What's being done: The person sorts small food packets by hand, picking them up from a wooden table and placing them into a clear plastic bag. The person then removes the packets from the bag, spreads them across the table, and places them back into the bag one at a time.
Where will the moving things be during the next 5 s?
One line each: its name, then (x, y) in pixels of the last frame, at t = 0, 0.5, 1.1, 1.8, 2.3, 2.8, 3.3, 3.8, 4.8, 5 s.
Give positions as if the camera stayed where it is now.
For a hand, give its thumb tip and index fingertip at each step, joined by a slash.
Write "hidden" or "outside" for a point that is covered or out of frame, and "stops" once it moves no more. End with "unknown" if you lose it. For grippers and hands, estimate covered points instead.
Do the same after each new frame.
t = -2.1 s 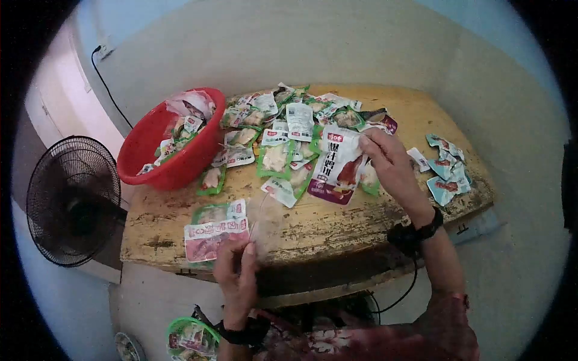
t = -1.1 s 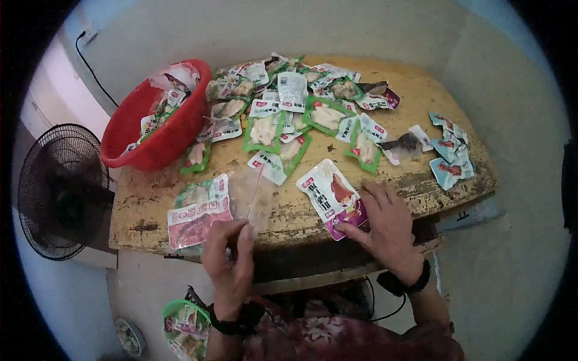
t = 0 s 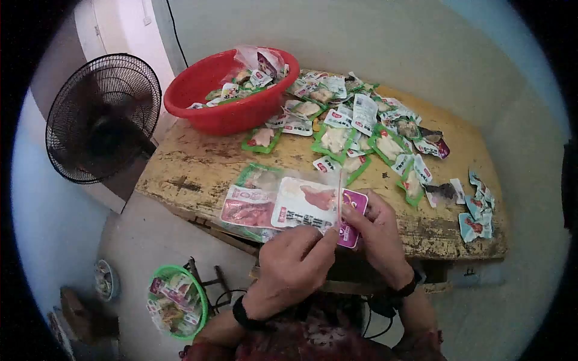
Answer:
purple and white snack packet: (318, 209) (284, 193) (278, 187) (282, 184) (274, 168) (264, 160) (271, 195) (262, 206) (259, 186) (261, 182)
clear zip bag with red snack packet: (278, 206) (288, 205) (292, 197) (289, 198) (297, 177) (297, 151) (297, 169) (283, 179) (284, 168) (285, 163)
left hand: (325, 249)/(337, 232) (348, 243)/(360, 224) (277, 243)/(284, 226) (269, 194)/(272, 152) (266, 196)/(266, 158) (272, 178)/(260, 147) (277, 215)/(265, 180) (268, 223)/(260, 194) (266, 204)/(263, 184) (270, 194)/(269, 176)
right hand: (345, 206)/(342, 198) (316, 208)/(319, 177) (322, 188)/(330, 162) (325, 180)/(323, 164) (364, 206)/(362, 195) (361, 216)/(366, 195) (324, 221)/(319, 193) (320, 235)/(313, 205) (333, 209)/(320, 192) (327, 198)/(318, 181)

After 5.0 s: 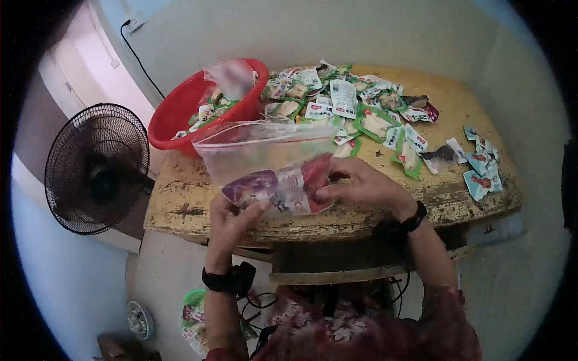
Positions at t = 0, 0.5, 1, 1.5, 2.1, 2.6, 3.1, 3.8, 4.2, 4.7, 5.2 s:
purple and white snack packet: (253, 192) (260, 195) (270, 194) (276, 190) (285, 193) (281, 194) (266, 189) (260, 186) (263, 178) (261, 174) (257, 182)
clear zip bag with red snack packet: (271, 169) (272, 163) (283, 157) (287, 153) (305, 156) (293, 156) (278, 155) (269, 150) (272, 145) (266, 149) (267, 154)
left hand: (264, 202)/(260, 184) (210, 136)/(221, 131) (207, 131)/(209, 122) (227, 112)/(223, 92) (299, 111)/(283, 107) (226, 133)/(218, 137) (205, 128)/(211, 126) (208, 139)/(211, 118) (271, 173)/(263, 156) (272, 161)/(259, 153) (262, 170)/(246, 149)
right hand: (320, 192)/(308, 178) (326, 120)/(318, 120) (343, 90)/(332, 93) (340, 91)/(331, 87) (340, 98)/(336, 94) (344, 89)/(338, 89) (337, 91)/(329, 92) (319, 109)/(310, 121) (319, 111)/(312, 119) (303, 160)/(294, 120) (304, 149)/(293, 118)

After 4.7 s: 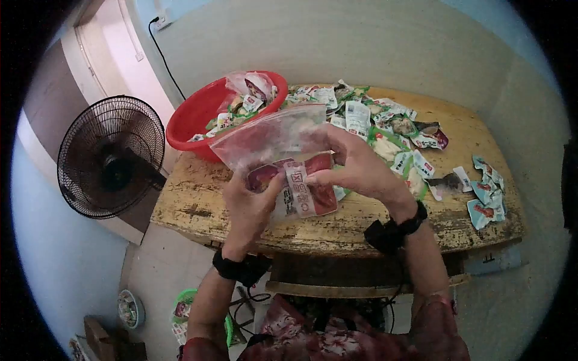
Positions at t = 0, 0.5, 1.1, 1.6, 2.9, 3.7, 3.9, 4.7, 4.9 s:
purple and white snack packet: (271, 185) (266, 192) (279, 199) (279, 203) (215, 239) hidden hidden hidden hidden
clear zip bag with red snack packet: (278, 162) (279, 167) (288, 163) (299, 179) (206, 220) (181, 309) (190, 309) (192, 311) (202, 311)
left hand: (282, 174)/(271, 165) (272, 181)/(259, 160) (240, 163)/(249, 156) (252, 162)/(249, 148) (207, 214)/(212, 210) (174, 312)/(180, 315) (181, 312)/(187, 312) (181, 306)/(180, 305) (178, 276)/(175, 270)
right hand: (311, 176)/(306, 138) (313, 166)/(306, 136) (331, 133)/(330, 141) (330, 154)/(331, 137) (315, 189)/(316, 191) (326, 187)/(324, 183) (325, 186)/(323, 183) (318, 189)/(318, 190) (321, 190)/(321, 190)

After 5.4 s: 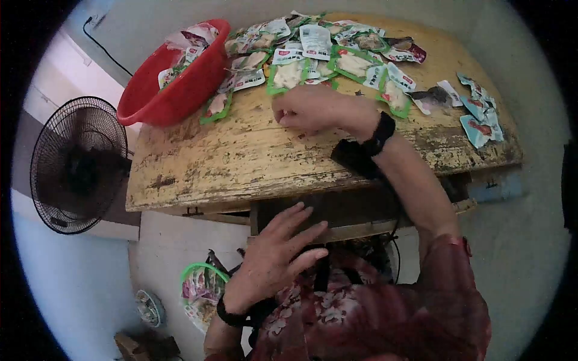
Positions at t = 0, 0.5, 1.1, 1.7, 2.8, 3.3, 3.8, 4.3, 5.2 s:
clear zip bag: hidden hidden hidden hidden (342, 209) (267, 162) (238, 159) (246, 151) (246, 165)
left hand: (323, 251)/(323, 224) (340, 208)/(304, 221) (305, 267)/(317, 221) (380, 230)/(357, 231) (289, 214)/(290, 206) (204, 178)/(203, 159) (180, 184)/(183, 173) (204, 176)/(200, 160) (207, 188)/(202, 161)
right hand: (287, 121)/(287, 118) (291, 124)/(289, 121) (291, 124)/(286, 121) (293, 123)/(289, 120) (290, 123)/(285, 119) (257, 81)/(265, 106) (283, 73)/(276, 69) (266, 54)/(266, 52) (260, 32)/(266, 24)

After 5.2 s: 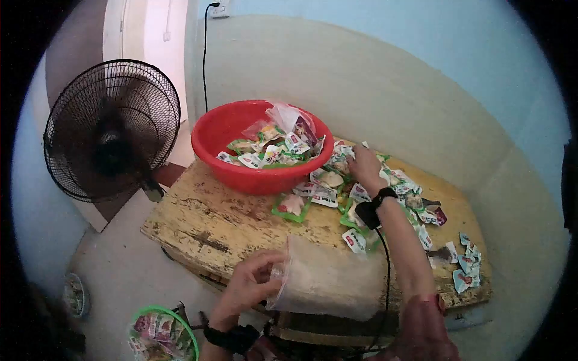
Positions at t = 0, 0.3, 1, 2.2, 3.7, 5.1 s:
clear zip bag: (330, 280) (327, 278) (333, 278) (302, 248) (309, 265) (317, 262)
green packet of pale chicken feet: (341, 155) (338, 157) (371, 165) (280, 248) (287, 277) (287, 269)
left hand: (282, 282)/(286, 258) (279, 282)/(285, 259) (289, 285)/(291, 256) (329, 291)/(350, 235) (276, 222)/(276, 227) (316, 288)/(309, 259)
right hand: (347, 158)/(355, 153) (339, 167)/(347, 155) (387, 159)/(370, 131) (318, 273)/(312, 258) (322, 286)/(305, 280) (419, 202)/(421, 190)

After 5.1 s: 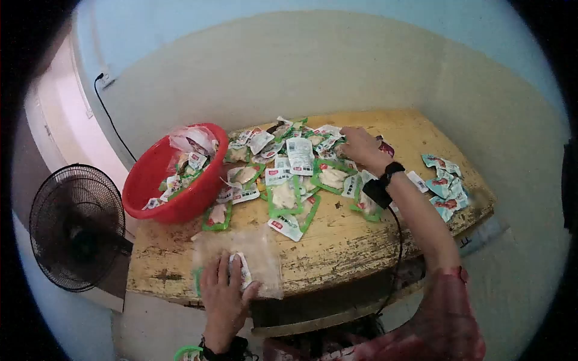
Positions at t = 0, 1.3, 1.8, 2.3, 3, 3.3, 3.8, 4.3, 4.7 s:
clear zip bag: (239, 262) (242, 265) (242, 265) (242, 265) (242, 266) (248, 273) (269, 266) (277, 252) (277, 251)
green packet of pale chicken feet: (224, 275) (222, 277) (222, 277) (222, 277) (222, 277) (222, 277) (222, 277) (273, 272) (268, 271)
green packet of brownish snack: (343, 144) (253, 304) (296, 306) (339, 309) (331, 274) (289, 287) (235, 279) (247, 259) (251, 253)
left hand: (256, 284)/(235, 260) (280, 286)/(267, 266) (297, 296)/(285, 281) (318, 306)/(306, 278) (272, 280)/(270, 277) (286, 288)/(287, 274) (328, 287)/(330, 270) (255, 292)/(257, 275) (252, 296)/(254, 277)
right hand: (345, 149)/(344, 136) (297, 293)/(293, 261) (307, 305)/(308, 292) (354, 287)/(347, 274) (344, 256)/(339, 246) (311, 266)/(304, 253) (284, 268)/(270, 248) (278, 235)/(281, 231) (282, 240)/(284, 233)

